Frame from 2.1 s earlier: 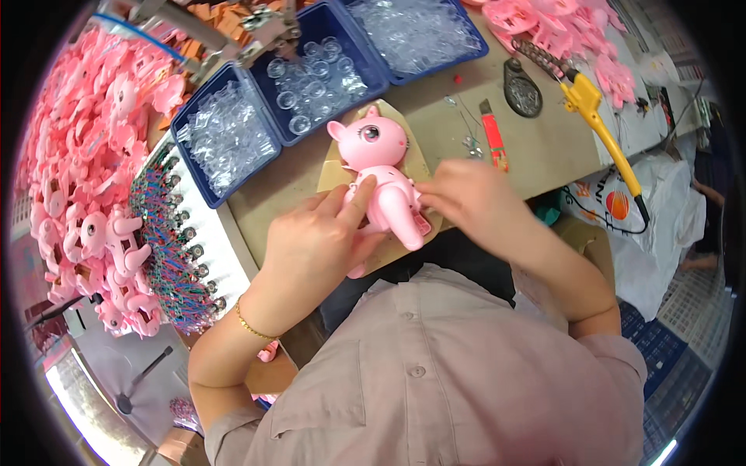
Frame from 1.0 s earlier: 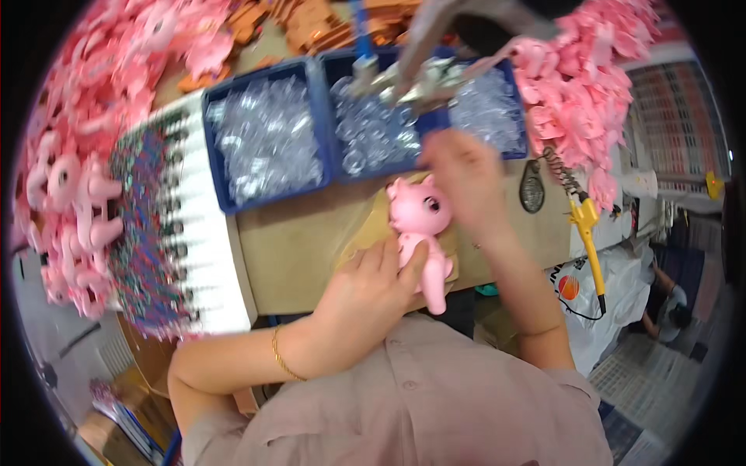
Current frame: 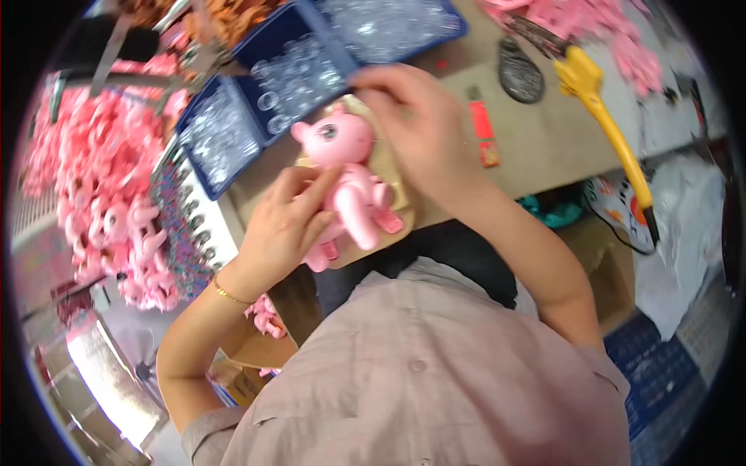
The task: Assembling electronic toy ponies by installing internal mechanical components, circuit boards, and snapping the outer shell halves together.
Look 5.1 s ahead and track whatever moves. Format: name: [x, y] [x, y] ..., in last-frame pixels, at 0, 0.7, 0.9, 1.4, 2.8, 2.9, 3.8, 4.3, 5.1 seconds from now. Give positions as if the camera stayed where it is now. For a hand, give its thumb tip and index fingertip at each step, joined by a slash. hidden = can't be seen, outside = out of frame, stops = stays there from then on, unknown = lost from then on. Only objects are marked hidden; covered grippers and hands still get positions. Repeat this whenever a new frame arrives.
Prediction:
pink toy pony: [346, 178] [342, 183] [343, 183] [346, 180] [327, 199] [324, 210] [341, 258] [312, 241] [271, 230]
left hand: [330, 219]/[339, 173] [337, 237]/[339, 178] [336, 239]/[341, 177] [348, 239]/[340, 180] [340, 246]/[312, 199] [344, 258]/[322, 209] [360, 272]/[338, 221] [314, 318]/[248, 215] [312, 292]/[258, 206]
right hand: [359, 118]/[352, 95] [387, 225]/[388, 214] [362, 237]/[366, 253] [397, 216]/[388, 193] [327, 180]/[335, 119] [329, 202]/[326, 133] [324, 221]/[308, 219] [421, 140]/[356, 93] [214, 259]/[228, 126]

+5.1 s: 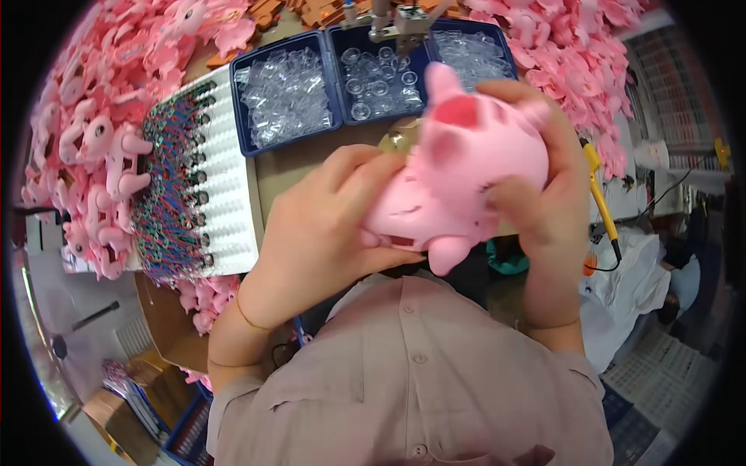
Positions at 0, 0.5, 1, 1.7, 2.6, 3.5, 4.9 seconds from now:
pink toy pony: [460, 181] [442, 197] [439, 275] [439, 286] [386, 286] hidden [393, 196]
left hand: [407, 263]/[394, 161] [378, 199]/[419, 193] [439, 329]/[435, 280] [437, 347]/[440, 287] [368, 296]/[354, 240] [412, 262]/[406, 195] [436, 238]/[426, 158]
right hand: [513, 170]/[482, 88] [484, 196]/[435, 212] [480, 316]/[427, 273] [469, 327]/[428, 292] [483, 343]/[494, 249] [442, 208]/[460, 206] [430, 224]/[422, 198]

